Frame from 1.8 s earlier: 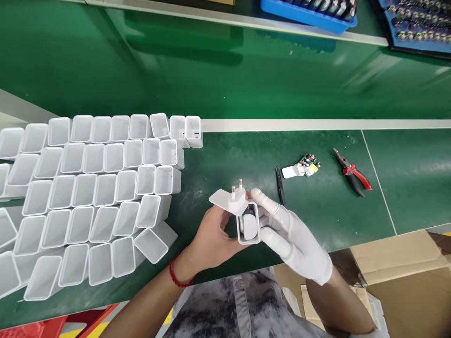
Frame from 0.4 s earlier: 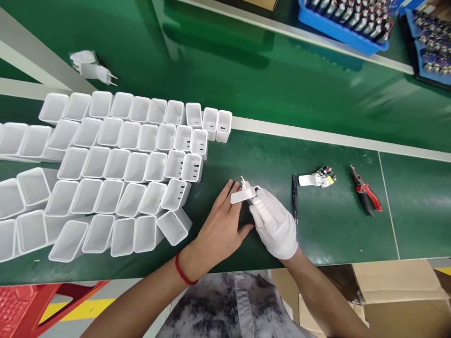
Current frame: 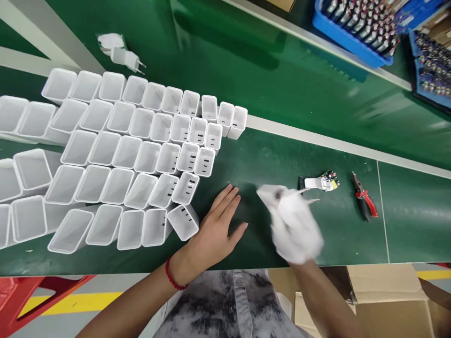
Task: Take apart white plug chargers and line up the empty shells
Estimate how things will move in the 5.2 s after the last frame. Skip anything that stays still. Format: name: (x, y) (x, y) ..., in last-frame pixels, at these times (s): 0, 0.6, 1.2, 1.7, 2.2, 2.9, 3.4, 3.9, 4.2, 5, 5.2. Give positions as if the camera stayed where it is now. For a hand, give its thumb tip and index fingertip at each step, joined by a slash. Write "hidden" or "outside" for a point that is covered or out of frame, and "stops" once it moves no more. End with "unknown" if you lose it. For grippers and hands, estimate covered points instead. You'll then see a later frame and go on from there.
white charger with open plug lid: (268, 195) (284, 190) (273, 197) (269, 187) (275, 182) (328, 93) (407, 132) stops
white charger shell: (238, 121) (238, 121) (238, 121) (238, 121) (238, 121) (238, 121) (219, 114) (252, 196) (259, 196) (265, 199) (265, 199)
circuit board with white plug lid: (118, 50) (118, 50) (118, 50) (118, 50) (118, 50) (118, 50) (246, 59) (311, 77) (363, 190) (283, 201) (281, 202)
left hand: (242, 222)/(243, 197) (263, 225)/(255, 187) (276, 216)/(266, 188) (281, 214)/(257, 163) (286, 180)/(282, 175) (242, 180)/(244, 156) (241, 144)/(235, 141) (249, 213)/(254, 178) (258, 207)/(255, 179) (259, 211)/(270, 181) (259, 211)/(270, 181)

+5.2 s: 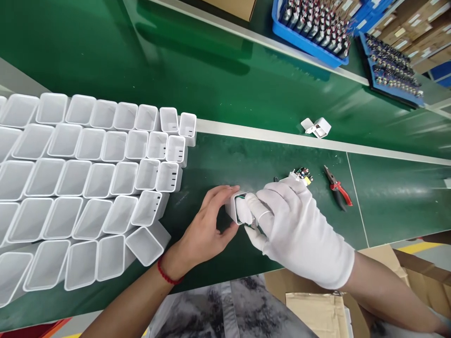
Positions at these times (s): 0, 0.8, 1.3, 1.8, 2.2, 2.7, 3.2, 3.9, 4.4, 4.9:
white charger shell: (237, 207) (234, 211) (247, 218) (242, 211) (241, 212) (245, 215) (246, 214) (251, 210) (255, 220) (243, 199)
circuit board with white plug lid: (247, 210) (240, 202) (252, 213) (247, 207) (244, 209) (248, 212) (245, 201) (274, 195) (251, 192) (237, 190)
left hand: (232, 221)/(237, 189) (235, 221)/(228, 190) (238, 218)/(238, 191) (240, 219)/(241, 195) (238, 217)/(240, 196) (239, 218)/(242, 191) (237, 206)/(239, 214) (246, 226)/(242, 190) (244, 232)/(252, 207) (217, 203)/(217, 185)
right hand: (252, 215)/(250, 200) (273, 224)/(288, 195) (249, 226)/(236, 206) (246, 224)/(232, 200) (249, 223)/(233, 200) (245, 219)/(240, 196) (248, 209)/(231, 201) (255, 210)/(249, 193) (263, 203)/(244, 193) (245, 204)/(246, 189)

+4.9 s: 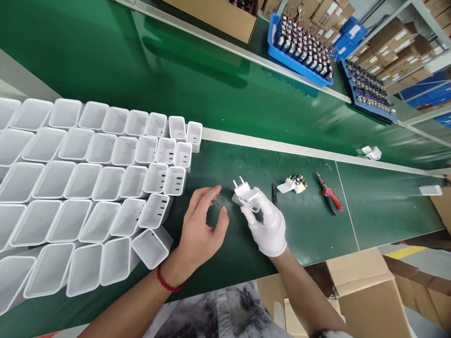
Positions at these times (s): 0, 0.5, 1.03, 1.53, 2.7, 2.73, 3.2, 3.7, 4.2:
white charger shell: (247, 202) (239, 200) (233, 196) (228, 207) (281, 105) (283, 104) (321, 120) stops
circuit board with white plug lid: (244, 192) (245, 186) (239, 189) (216, 188) (290, 87) (292, 88) (335, 105) stops
white charger shell: (152, 247) (152, 247) (152, 247) (152, 247) (152, 247) (152, 247) (152, 247) (166, 245) (179, 253)
circuit board with white plug lid: (294, 184) (294, 184) (294, 184) (294, 184) (294, 184) (294, 184) (294, 184) (312, 183) (329, 209)
left hand: (222, 206)/(223, 188) (219, 206)/(220, 191) (219, 205)/(218, 189) (245, 222)/(234, 189) (232, 211)/(234, 198) (232, 211)/(234, 198) (236, 219)/(238, 205) (161, 258)/(184, 239) (182, 271)/(196, 266)
right hand: (246, 208)/(247, 193) (252, 205)/(249, 194) (249, 204)/(249, 196) (248, 195)/(242, 188) (267, 105)/(272, 98) (272, 107)/(278, 100) (313, 198)/(300, 174) (306, 190)/(299, 179) (332, 203)/(307, 184)

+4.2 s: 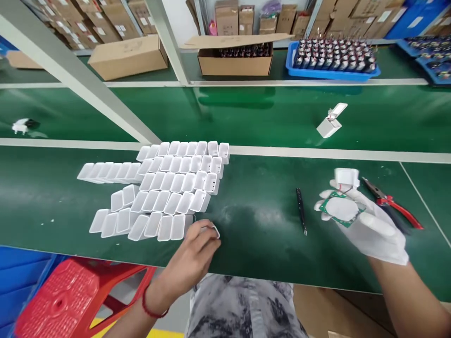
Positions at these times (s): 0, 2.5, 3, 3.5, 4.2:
white charger shell: (211, 231) (256, 207) stops
circuit board with white plug lid: (342, 205) hidden hidden hidden (256, 198)
left hand: (212, 243)/(222, 243) (259, 212)/(261, 195) (257, 212)/(260, 195) (259, 211)/(260, 195) (263, 217)/(257, 195)

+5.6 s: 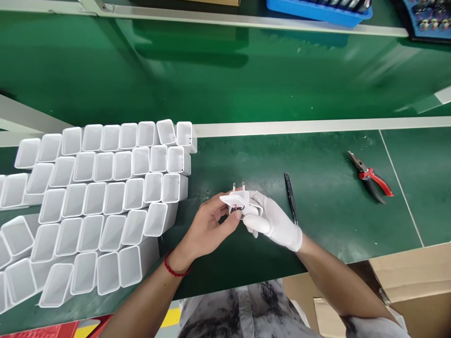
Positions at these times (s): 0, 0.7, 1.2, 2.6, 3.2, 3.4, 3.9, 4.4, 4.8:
white charger shell: (246, 208) (246, 217) (246, 213) (267, 203) (260, 204) (249, 194) (239, 194) (263, 189) (259, 190)
circuit board with white plug lid: (237, 201) (242, 209) (242, 207) (271, 172) (260, 172) (258, 183) (241, 186) (264, 179) (268, 171)
left hand: (241, 212)/(248, 200) (242, 222)/(247, 195) (242, 220)/(247, 192) (246, 226)/(247, 196) (244, 222)/(248, 207) (222, 204)/(225, 185) (213, 200)/(221, 186) (209, 198)/(216, 183) (219, 200)/(222, 182)
right hand: (240, 218)/(232, 197) (243, 223)/(234, 198) (246, 223)/(234, 196) (277, 187)/(262, 177) (265, 192)/(252, 179) (252, 201)/(252, 178) (247, 205)/(235, 196) (253, 200)/(250, 183) (257, 191)/(261, 174)

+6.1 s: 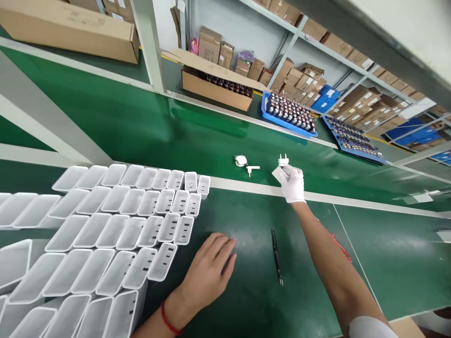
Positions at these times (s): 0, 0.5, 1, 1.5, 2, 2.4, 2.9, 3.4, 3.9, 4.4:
white charger shell: (281, 175) (323, 203) stops
circuit board with white plug lid: (284, 164) (326, 195) stops
white charger shell: (204, 186) (204, 186) (204, 185) (245, 241) (245, 253) (239, 259) (247, 261) (246, 261) (247, 264) (244, 254)
circuit board with white plug lid: (244, 163) (252, 164) (264, 173) (291, 232) (280, 254) (269, 268) (260, 268) (256, 265) (258, 263) (251, 248)
left hand: (233, 254)/(239, 243) (231, 256)/(238, 247) (206, 205)/(207, 196) (245, 256)/(247, 245) (251, 268)/(245, 241) (246, 275)/(246, 246) (244, 273)/(252, 245) (243, 272)/(252, 245) (244, 274)/(252, 247) (245, 270)/(242, 242)
right hand: (281, 174)/(283, 165) (249, 168)/(258, 159) (261, 179)/(271, 168) (305, 254)/(296, 218) (293, 278)/(284, 234) (275, 292)/(277, 247) (263, 280)/(265, 252) (261, 276)/(257, 253) (255, 283)/(249, 258) (248, 266)/(238, 244)

